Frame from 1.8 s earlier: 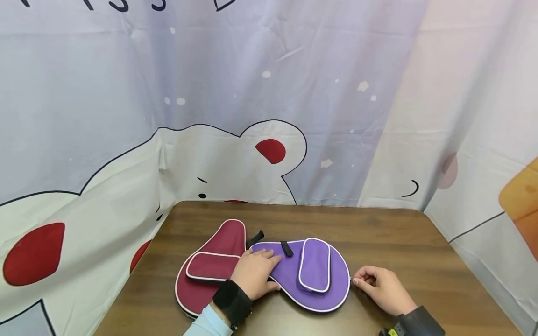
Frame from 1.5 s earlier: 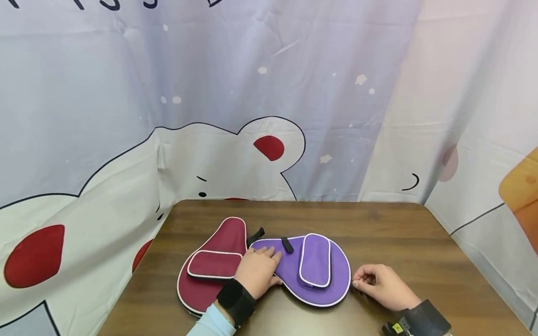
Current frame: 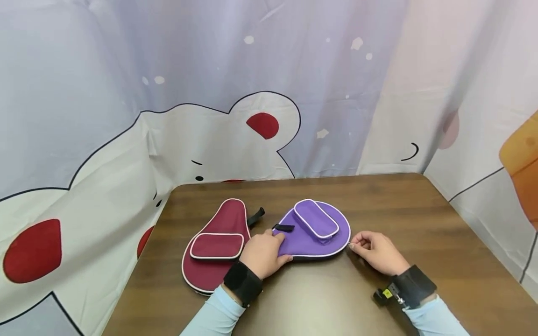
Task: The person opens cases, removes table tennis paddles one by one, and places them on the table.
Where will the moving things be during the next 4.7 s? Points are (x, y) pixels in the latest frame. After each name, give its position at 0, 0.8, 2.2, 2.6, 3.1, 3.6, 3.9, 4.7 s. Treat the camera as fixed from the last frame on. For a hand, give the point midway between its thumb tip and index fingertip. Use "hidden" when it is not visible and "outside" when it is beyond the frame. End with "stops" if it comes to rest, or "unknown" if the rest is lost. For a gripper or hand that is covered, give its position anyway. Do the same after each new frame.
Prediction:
purple paddle case: (309, 231) (308, 233) (304, 236) (303, 234) (301, 234) (302, 234) (300, 234) (297, 233)
left hand: (289, 251) (293, 255) (306, 268) (309, 267) (311, 270) stops
right hand: (353, 249) (345, 255) (337, 250) (330, 260) (332, 253) (331, 265) (333, 259) (334, 268)

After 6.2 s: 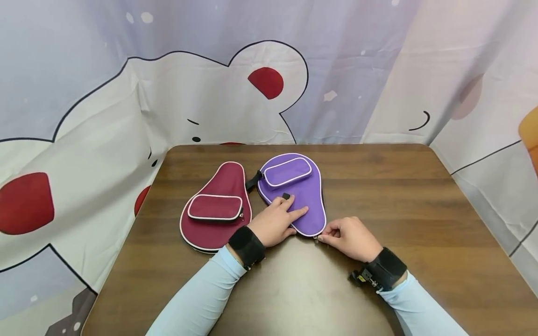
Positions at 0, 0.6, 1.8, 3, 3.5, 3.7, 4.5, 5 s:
purple paddle case: (293, 190) (293, 191) (294, 191) (295, 195) (291, 193) (286, 195) (279, 204) (284, 202)
left hand: (305, 222) (305, 222) (307, 227) (293, 235) (291, 206) (283, 199) (275, 201) (277, 200)
right hand: (323, 243) (315, 247) (303, 238) (323, 206) (312, 205) (303, 211) (315, 207) (317, 216)

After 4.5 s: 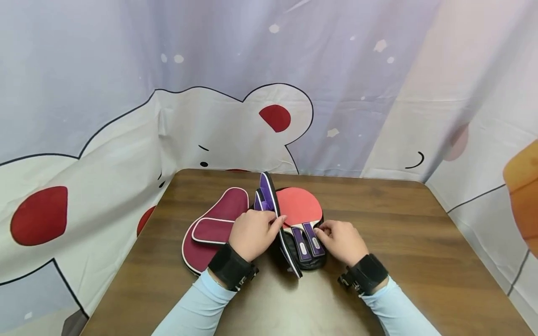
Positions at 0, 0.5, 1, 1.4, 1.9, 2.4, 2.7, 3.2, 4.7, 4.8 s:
purple paddle case: (284, 229) (289, 226) (294, 228) stops
red table tennis paddle: (300, 214) (315, 212) (347, 201) (390, 201) (423, 207) stops
red table tennis paddle: (295, 233) (295, 233) (295, 233) (295, 233) (295, 233) (295, 233) (295, 233) (295, 233) (306, 213) (306, 213)
right hand: (317, 234) (319, 243) (354, 231) (400, 227) (435, 234) (435, 239) (397, 227) (309, 239) (303, 242) (303, 242)

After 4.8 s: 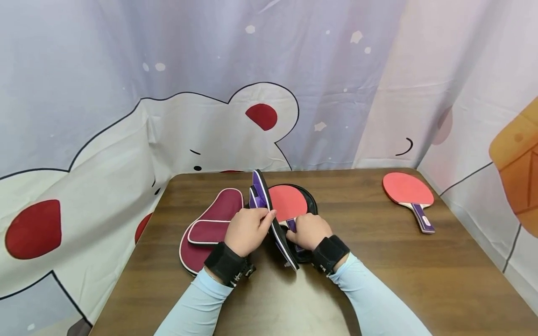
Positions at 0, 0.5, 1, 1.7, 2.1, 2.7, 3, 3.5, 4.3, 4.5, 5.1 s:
red table tennis paddle: (288, 208) (294, 200) (323, 188) (332, 193) (330, 193) (329, 193) stops
right hand: (297, 236) (309, 226) (332, 212) (340, 216) (339, 215) (338, 216) (328, 207) (283, 229) (280, 236) (283, 234) (305, 225)

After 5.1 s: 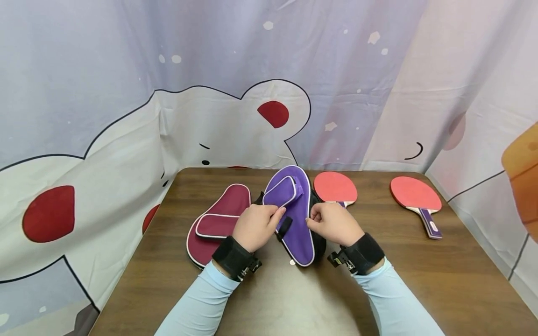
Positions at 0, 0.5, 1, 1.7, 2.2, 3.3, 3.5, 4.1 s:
left hand: (280, 218) (281, 219) (280, 219) (279, 218) (279, 218) (278, 218) (277, 218) (244, 216)
right hand: (314, 224) (325, 223) (327, 227) (328, 229) (325, 230) (337, 203) (333, 202) (321, 208)

